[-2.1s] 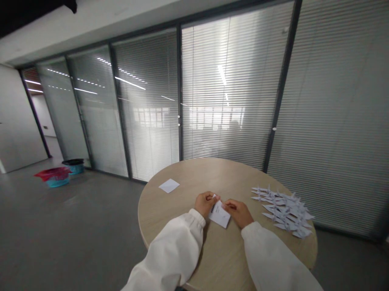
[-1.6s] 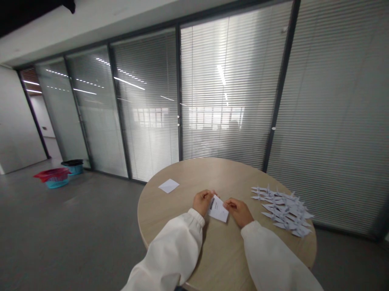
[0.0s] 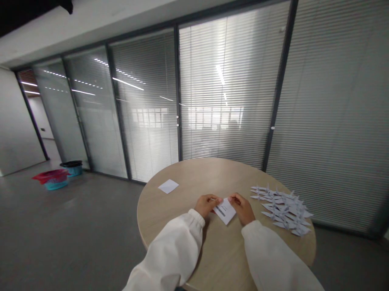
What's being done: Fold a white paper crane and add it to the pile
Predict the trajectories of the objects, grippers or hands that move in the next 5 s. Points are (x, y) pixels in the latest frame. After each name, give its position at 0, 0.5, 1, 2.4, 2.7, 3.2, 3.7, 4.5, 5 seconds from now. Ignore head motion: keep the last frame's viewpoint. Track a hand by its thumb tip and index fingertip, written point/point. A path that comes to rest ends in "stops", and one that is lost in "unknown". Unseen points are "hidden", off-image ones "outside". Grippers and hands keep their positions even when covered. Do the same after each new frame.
white folded printed paper: (225, 211) (224, 209) (216, 196) (221, 203) (221, 203) (223, 205) (225, 201) stops
left hand: (221, 200)/(221, 203) (222, 202)/(221, 207) (215, 193)/(214, 196) (225, 208)/(226, 207) (225, 207)/(226, 208) (226, 209)/(228, 212) (227, 213)/(225, 207) (220, 198)/(217, 196) (217, 193)/(219, 196)
right hand: (231, 198)/(229, 200) (229, 198)/(226, 191) (224, 207)/(220, 203) (225, 203)/(228, 201) (226, 203)/(229, 200) (225, 204)/(228, 193) (227, 200)/(229, 195) (226, 203)/(224, 201) (226, 202)/(224, 200)

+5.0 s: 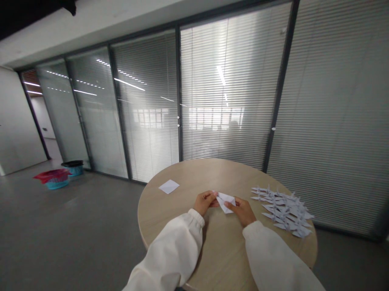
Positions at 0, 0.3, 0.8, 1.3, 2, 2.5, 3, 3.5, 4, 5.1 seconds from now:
white folded printed paper: (226, 202) (225, 203) (225, 204) (224, 204) (224, 206) (224, 207) (225, 210) (224, 210) (224, 210) (225, 206)
right hand: (226, 203)/(224, 200) (225, 204)/(224, 202) (223, 206)/(224, 203) (224, 207)/(224, 201) (223, 209)/(223, 201) (223, 209)/(223, 202) (221, 209)/(222, 204) (221, 210)/(222, 204) (222, 211)/(223, 204) (224, 207)/(224, 201)

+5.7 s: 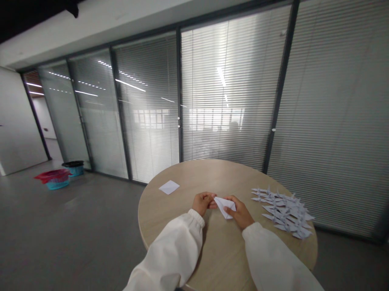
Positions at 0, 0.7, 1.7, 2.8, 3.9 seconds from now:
left hand: (216, 195)/(216, 197) (215, 193)/(214, 190) (216, 194)/(216, 200) (215, 193)/(214, 204) (223, 203)/(220, 207)

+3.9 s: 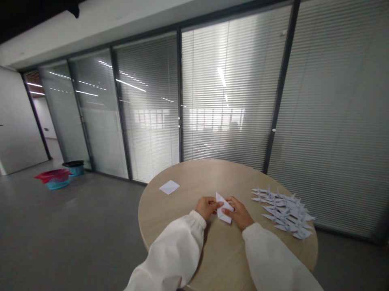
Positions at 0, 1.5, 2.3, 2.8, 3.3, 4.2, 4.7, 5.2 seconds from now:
left hand: (223, 203)/(220, 208) (223, 203)/(220, 207) (221, 201)/(220, 207) (221, 200)/(220, 209) (222, 200)/(221, 207) (225, 206)/(224, 211) (224, 207)/(223, 211) (227, 213)/(226, 207)
right hand: (223, 210)/(224, 202) (223, 208)/(222, 208) (225, 205)/(222, 203) (226, 203)/(224, 203) (225, 205)/(222, 204) (228, 202)/(227, 205) (231, 198)/(228, 202) (238, 195)/(233, 199)

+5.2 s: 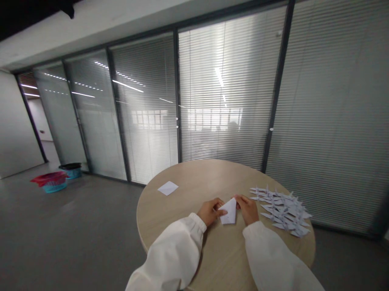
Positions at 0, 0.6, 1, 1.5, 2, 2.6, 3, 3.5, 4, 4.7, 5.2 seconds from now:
white folded printed paper: (229, 212) (225, 209) (221, 208) (221, 210) (221, 206) (222, 201) (223, 209) (220, 208) (226, 210) (227, 215) (225, 214)
left hand: (226, 213)/(226, 207) (222, 209)/(225, 201) (219, 200)/(220, 202) (220, 202)/(219, 207) (218, 199)/(217, 203) (217, 197)/(215, 201) (223, 204)/(220, 203) (221, 202)/(218, 200) (215, 193)/(219, 200) (223, 209)/(222, 204) (221, 204)/(220, 205)
right hand: (236, 195)/(232, 199) (236, 195)/(232, 200) (229, 199)/(228, 200) (224, 204)/(228, 202) (227, 207)/(227, 200) (231, 199)/(229, 198) (229, 201)/(227, 200) (227, 203)/(226, 204) (228, 201)/(228, 203) (226, 203)/(226, 200) (226, 204)/(226, 200)

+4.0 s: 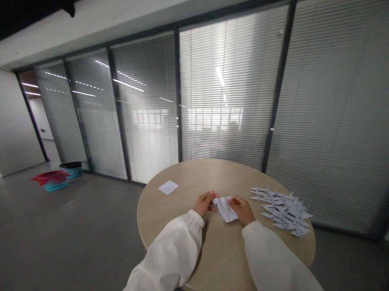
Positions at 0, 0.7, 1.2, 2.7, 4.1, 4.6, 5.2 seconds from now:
white folded printed paper: (226, 209) (227, 214) (225, 213) (222, 201) (225, 207) (224, 203) (226, 207)
left hand: (215, 191)/(219, 199) (223, 208)/(221, 203) (221, 203)/(220, 204) (216, 196)/(213, 197) (221, 202)/(221, 203) stops
right hand: (228, 201)/(227, 202) (226, 202)/(226, 199) (225, 203)/(226, 199) (232, 196)/(226, 197) (226, 202)/(227, 193) (226, 203)/(226, 197) (228, 201)/(228, 197)

